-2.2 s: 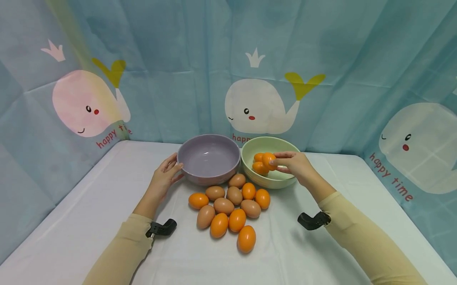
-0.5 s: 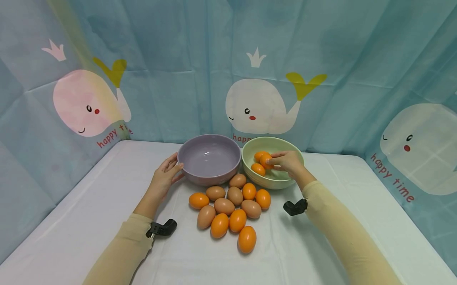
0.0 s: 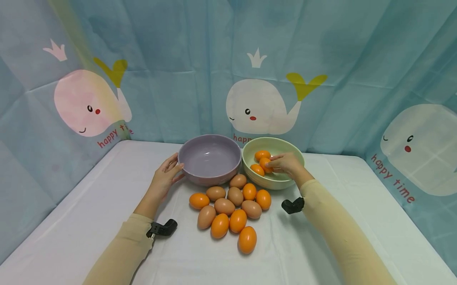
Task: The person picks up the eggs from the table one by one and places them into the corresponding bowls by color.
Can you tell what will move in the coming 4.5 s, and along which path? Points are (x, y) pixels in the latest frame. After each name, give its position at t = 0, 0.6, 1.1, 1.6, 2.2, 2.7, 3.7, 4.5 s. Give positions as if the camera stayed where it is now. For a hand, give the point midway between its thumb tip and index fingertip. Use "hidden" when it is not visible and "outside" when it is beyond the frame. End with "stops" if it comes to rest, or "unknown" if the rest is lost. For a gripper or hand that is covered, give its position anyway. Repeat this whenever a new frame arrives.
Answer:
right hand: (263, 163) (264, 163) (268, 157) (272, 170) (273, 185) (267, 195) (262, 198) (262, 198)

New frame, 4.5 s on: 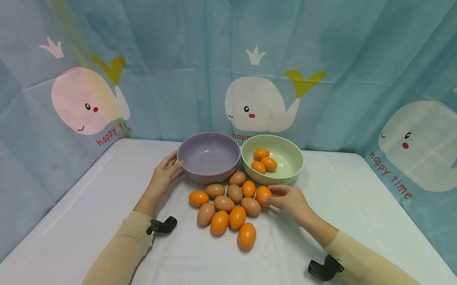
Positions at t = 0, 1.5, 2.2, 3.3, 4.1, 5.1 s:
orange egg: (264, 196) (265, 166) (259, 156) (255, 153) (252, 155) (251, 160)
right hand: (261, 195) (263, 165) (257, 154) (252, 151) (249, 154) (248, 160)

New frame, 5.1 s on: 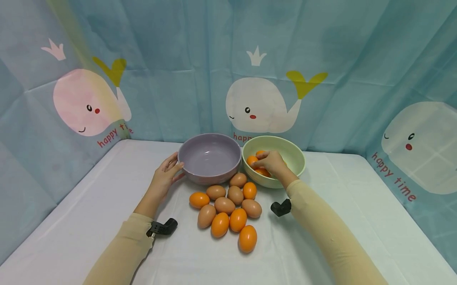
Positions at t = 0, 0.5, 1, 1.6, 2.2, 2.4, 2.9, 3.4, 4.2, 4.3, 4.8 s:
right hand: (249, 161) (250, 162) (257, 160) (261, 168) (262, 182) (260, 187) (258, 195) (255, 201) (250, 207) stops

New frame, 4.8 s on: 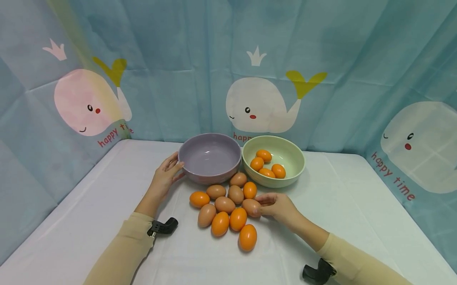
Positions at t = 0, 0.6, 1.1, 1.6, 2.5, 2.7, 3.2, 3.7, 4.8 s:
brown egg: (252, 208) (255, 201) (249, 189) (229, 168) (209, 153) (209, 152) (205, 160) (206, 165) (212, 162)
right hand: (249, 207) (252, 200) (246, 186) (226, 165) (206, 151) (205, 150) (201, 160) (202, 166) (229, 175)

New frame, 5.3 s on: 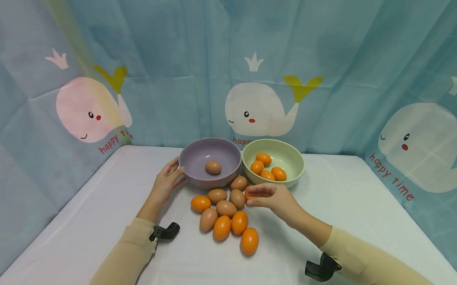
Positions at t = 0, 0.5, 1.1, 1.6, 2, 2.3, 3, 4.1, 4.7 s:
orange egg: (249, 241) (249, 241) (249, 241) (249, 241) (248, 243) (249, 241) (253, 209) (267, 165) (273, 158)
right hand: (243, 198) (247, 216) (250, 230) (246, 234) (243, 240) (244, 238) (250, 204) (265, 159) (270, 154)

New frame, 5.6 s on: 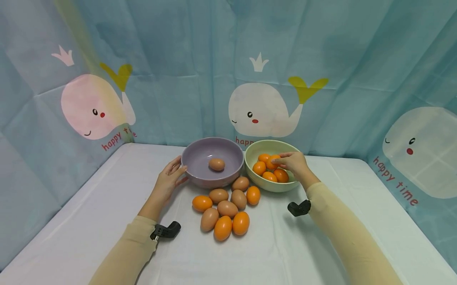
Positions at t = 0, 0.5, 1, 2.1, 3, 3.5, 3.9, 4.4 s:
right hand: (272, 159) (271, 162) (271, 163) (256, 190) (244, 209) (241, 216) (239, 219) (238, 221)

